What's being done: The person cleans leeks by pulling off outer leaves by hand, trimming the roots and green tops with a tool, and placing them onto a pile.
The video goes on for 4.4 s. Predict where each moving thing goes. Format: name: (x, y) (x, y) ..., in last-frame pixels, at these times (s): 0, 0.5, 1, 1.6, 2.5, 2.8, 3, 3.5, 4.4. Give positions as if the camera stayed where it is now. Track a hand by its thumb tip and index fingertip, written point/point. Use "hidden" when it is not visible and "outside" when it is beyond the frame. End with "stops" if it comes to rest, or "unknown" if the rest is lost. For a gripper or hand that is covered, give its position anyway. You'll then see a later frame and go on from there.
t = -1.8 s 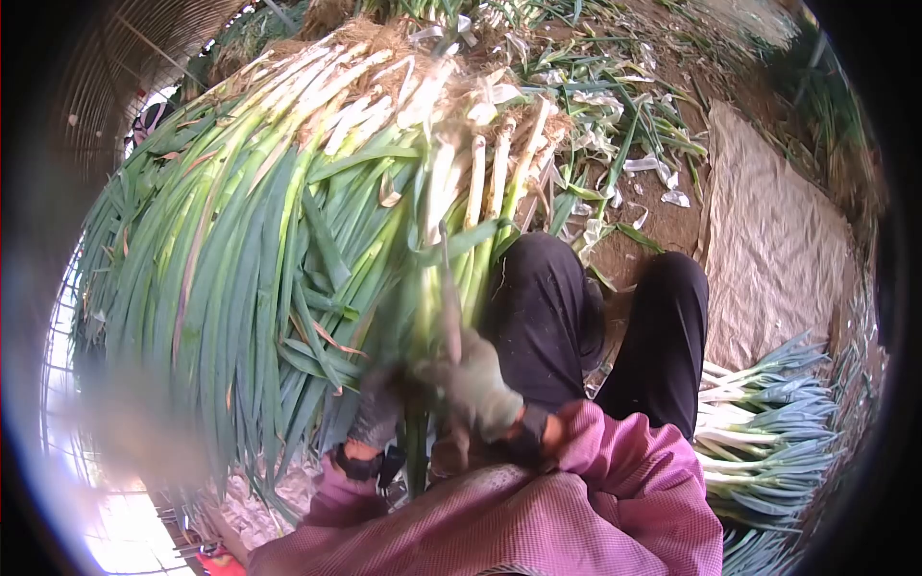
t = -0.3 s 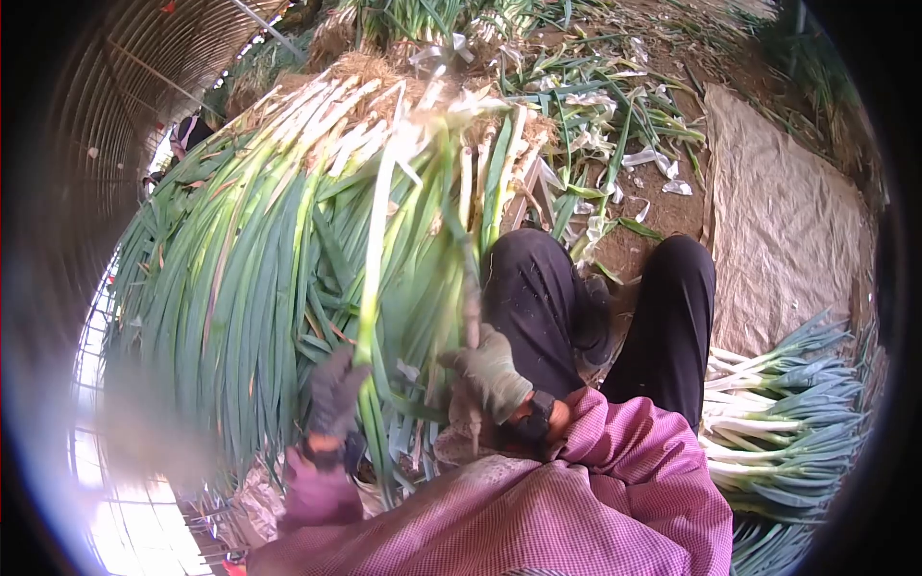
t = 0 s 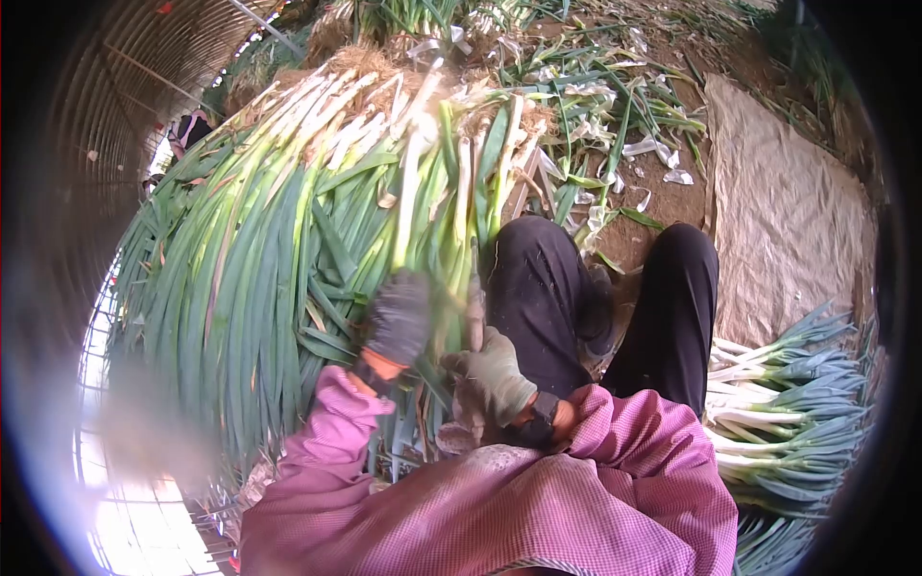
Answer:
metal wand tool with hose: (475, 317) (475, 297) (483, 269) (475, 266) (485, 325) (481, 329) (477, 331) (472, 324) (463, 266)
thick leek: (460, 223) (460, 223) (459, 212) (456, 246) (428, 247) stops
leek: (474, 189) (474, 189) (474, 189) (474, 189) (474, 238) (470, 244) (468, 252) (470, 241) (458, 222)
left hand: (421, 291)/(414, 277) (457, 254)/(444, 240) (449, 210)/(445, 201) (461, 297)/(454, 290) (464, 312)/(462, 298) (464, 308)/(463, 304) (430, 299)/(430, 296) (462, 296)/(456, 279) (461, 291)/(456, 282)
right hand: (440, 360)/(453, 348) (446, 335)/(454, 324) (455, 294)/(461, 281) (449, 285)/(456, 278) (448, 364)/(458, 355) (447, 370)/(454, 363) (447, 377)/(451, 373) (441, 361)/(448, 355) (436, 295)/(448, 283)

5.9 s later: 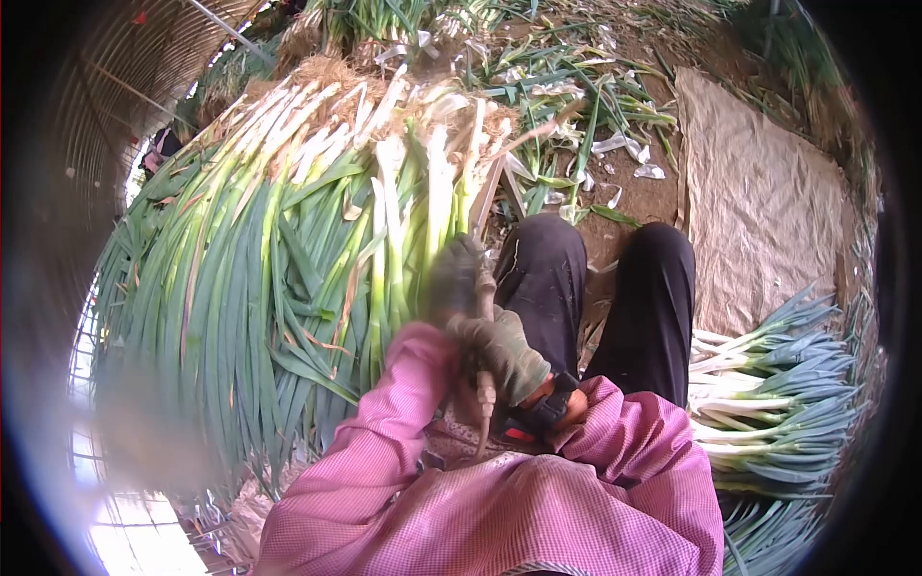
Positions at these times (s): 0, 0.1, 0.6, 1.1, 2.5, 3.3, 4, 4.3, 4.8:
metal wand tool with hose: (486, 295) (486, 298) (447, 300) (421, 301) (389, 287) (433, 239) (511, 282) (547, 289) hidden
leek: (436, 230) (436, 230) (425, 245) (396, 253) hidden hidden hidden hidden hidden
bunch of leeks: hidden hidden hidden hidden (390, 261) (419, 248) (425, 265) (421, 260) (390, 245)
left hand: (479, 267)/(475, 263) (478, 263)/(474, 260) (422, 289)/(429, 287) (401, 316)/(409, 296) (414, 348)/(405, 335) (422, 301)/(412, 285) (442, 325)/(416, 304) (428, 305)/(412, 292) (410, 324)/(396, 304)
right hand: (452, 323)/(453, 319) (455, 325)/(456, 319) (418, 337)/(422, 326) (393, 341)/(403, 328) (371, 319)/(385, 315) (404, 274)/(413, 270) (475, 307)/(482, 302) (538, 293)/(551, 279) (402, 278)/(401, 272)

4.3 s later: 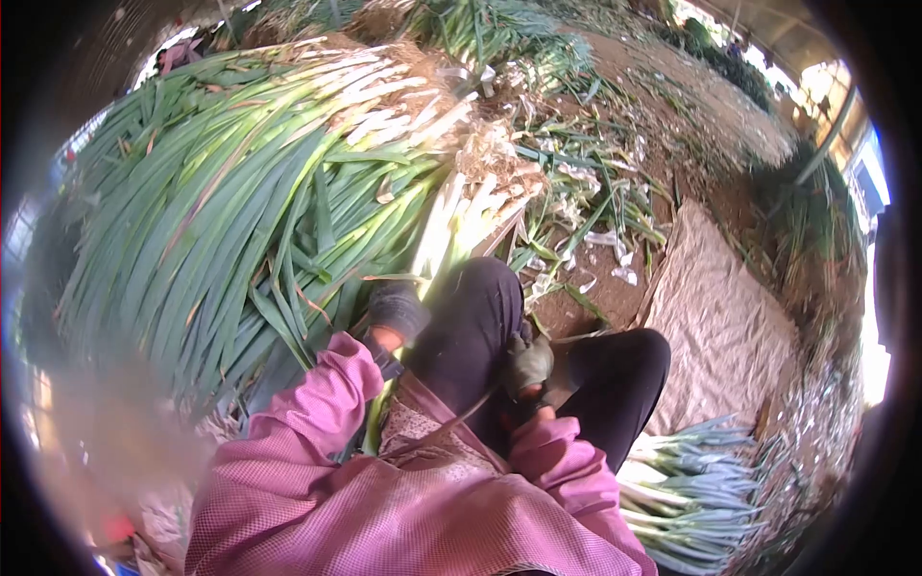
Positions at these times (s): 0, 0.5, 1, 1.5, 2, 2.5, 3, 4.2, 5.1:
bunch of leeks: (429, 266) (388, 232) (367, 233) (386, 274) (368, 315) (322, 224) (302, 239) (618, 566) hidden
leek: hidden hidden hidden hidden hidden hidden hidden (423, 258) (408, 324)
left hand: (420, 308)/(408, 291) (405, 317)/(395, 295) (422, 369)/(416, 332) (386, 375)/(380, 353) (359, 392)/(359, 367) (359, 270)/(358, 261) (344, 291)/(346, 286) (405, 284)/(407, 263) (383, 361)/(389, 357)
right hand: (517, 334)/(530, 327) (415, 274)/(413, 269) (525, 205)/(521, 187) (579, 215)/(597, 193) (612, 233)/(618, 208) (390, 354)/(376, 317) (566, 100)/(569, 57) (577, 550)/(578, 554) (494, 255)/(491, 228)

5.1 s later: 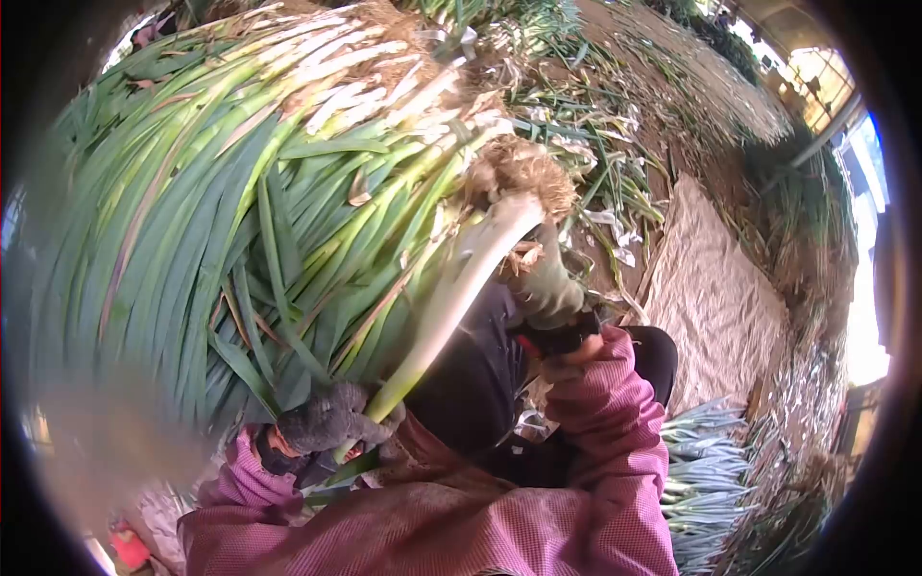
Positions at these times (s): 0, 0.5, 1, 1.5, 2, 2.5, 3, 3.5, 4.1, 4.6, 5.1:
metal wand tool with hose: hidden hidden hidden hidden hidden hidden (552, 347) (547, 346) (537, 345) (379, 310) (394, 321)
leek: (406, 374) (348, 361) (590, 387) (613, 560) (592, 547) hidden hidden hidden hidden hidden hidden
long loose leek leaf: hidden (590, 183) (593, 217) stops
left hand: (384, 434)/(389, 424) (337, 423)/(344, 412) (330, 371)/(323, 355) (377, 355)/(375, 331) (381, 329)/(386, 299) (374, 324)/(385, 288) (382, 337)/(381, 302) (375, 334)/(389, 310) (374, 377)/(376, 353) (371, 406)/(375, 415) (362, 230)/(354, 210)
right hand: (501, 270)/(498, 236) (644, 157)/(663, 128) (721, 343)/(720, 336) (586, 556)/(578, 557) (567, 525)/(557, 525) (656, 518)/(658, 513) (566, 313)/(571, 294) (505, 420)/(488, 417) (480, 386)/(487, 386) (343, 381)/(347, 339) (360, 359)/(363, 365)

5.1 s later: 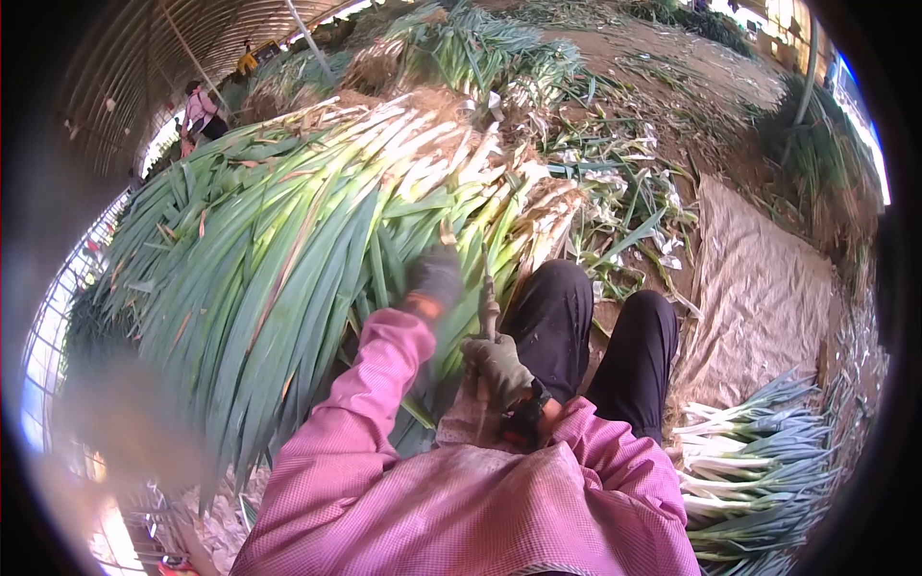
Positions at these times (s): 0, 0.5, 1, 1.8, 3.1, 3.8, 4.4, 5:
metal wand tool with hose: (488, 314) (502, 316) (500, 330) (495, 314) (489, 320) (493, 296) (498, 277) (520, 307)
leek: (497, 238) (488, 242) (487, 275) (475, 306) (480, 269) (469, 300) (467, 309) hidden
left hand: (452, 264)/(443, 251) (469, 255)/(466, 250) (473, 312)/(466, 290) (458, 388)/(451, 367) (473, 264)/(485, 270) (438, 343)/(453, 354) (440, 385)/(438, 388) (419, 256)/(417, 247)
right hand: (466, 346)/(469, 351) (477, 344)/(479, 349) (468, 362)/(471, 361) (464, 339)/(466, 342) (462, 347)/(465, 346) (469, 324)/(471, 328) (476, 304)/(477, 308) (492, 326)/(492, 327)

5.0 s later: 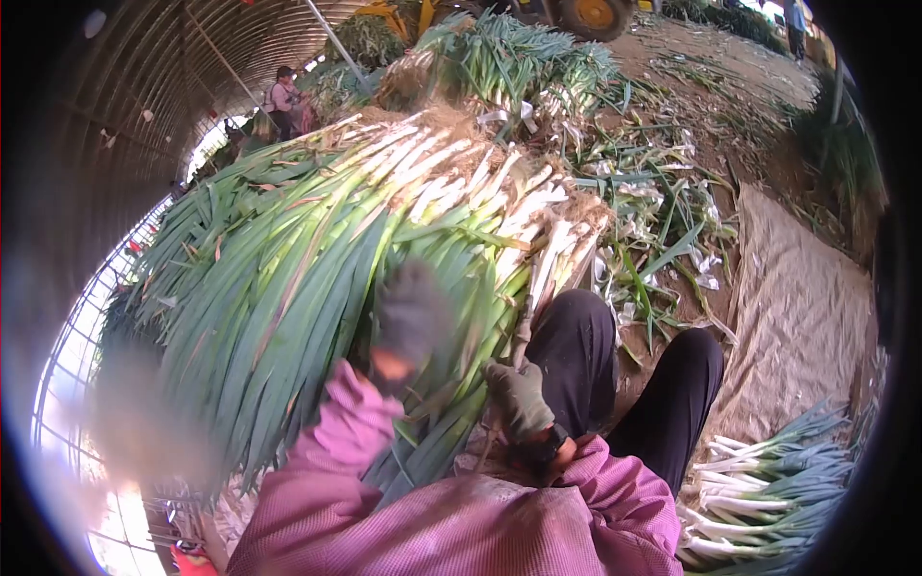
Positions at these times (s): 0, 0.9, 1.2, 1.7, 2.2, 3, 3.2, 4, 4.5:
metal wand tool with hose: (520, 343) (481, 366) (479, 372) (488, 345) (490, 325) (500, 325) (505, 344) stops
leek: hidden (468, 300) (468, 300) (474, 302) (467, 324) (478, 310) (479, 313) (473, 347) (488, 355)
left hand: (420, 285)/(417, 276) (448, 332)/(442, 319) (460, 342)/(443, 330) (465, 340)/(454, 324) (444, 399)/(436, 377) (466, 333)/(472, 335) (454, 350)/(470, 358) (451, 437)/(439, 423) (436, 343)/(430, 322)
right hand: (489, 362)/(490, 362) (454, 403)/(457, 404) (452, 410)/(455, 410) (463, 376)/(465, 377) (466, 347)/(465, 351) (471, 358)/(473, 365) (472, 374)/(475, 379) (480, 364)/(482, 370) (478, 368)/(479, 366)

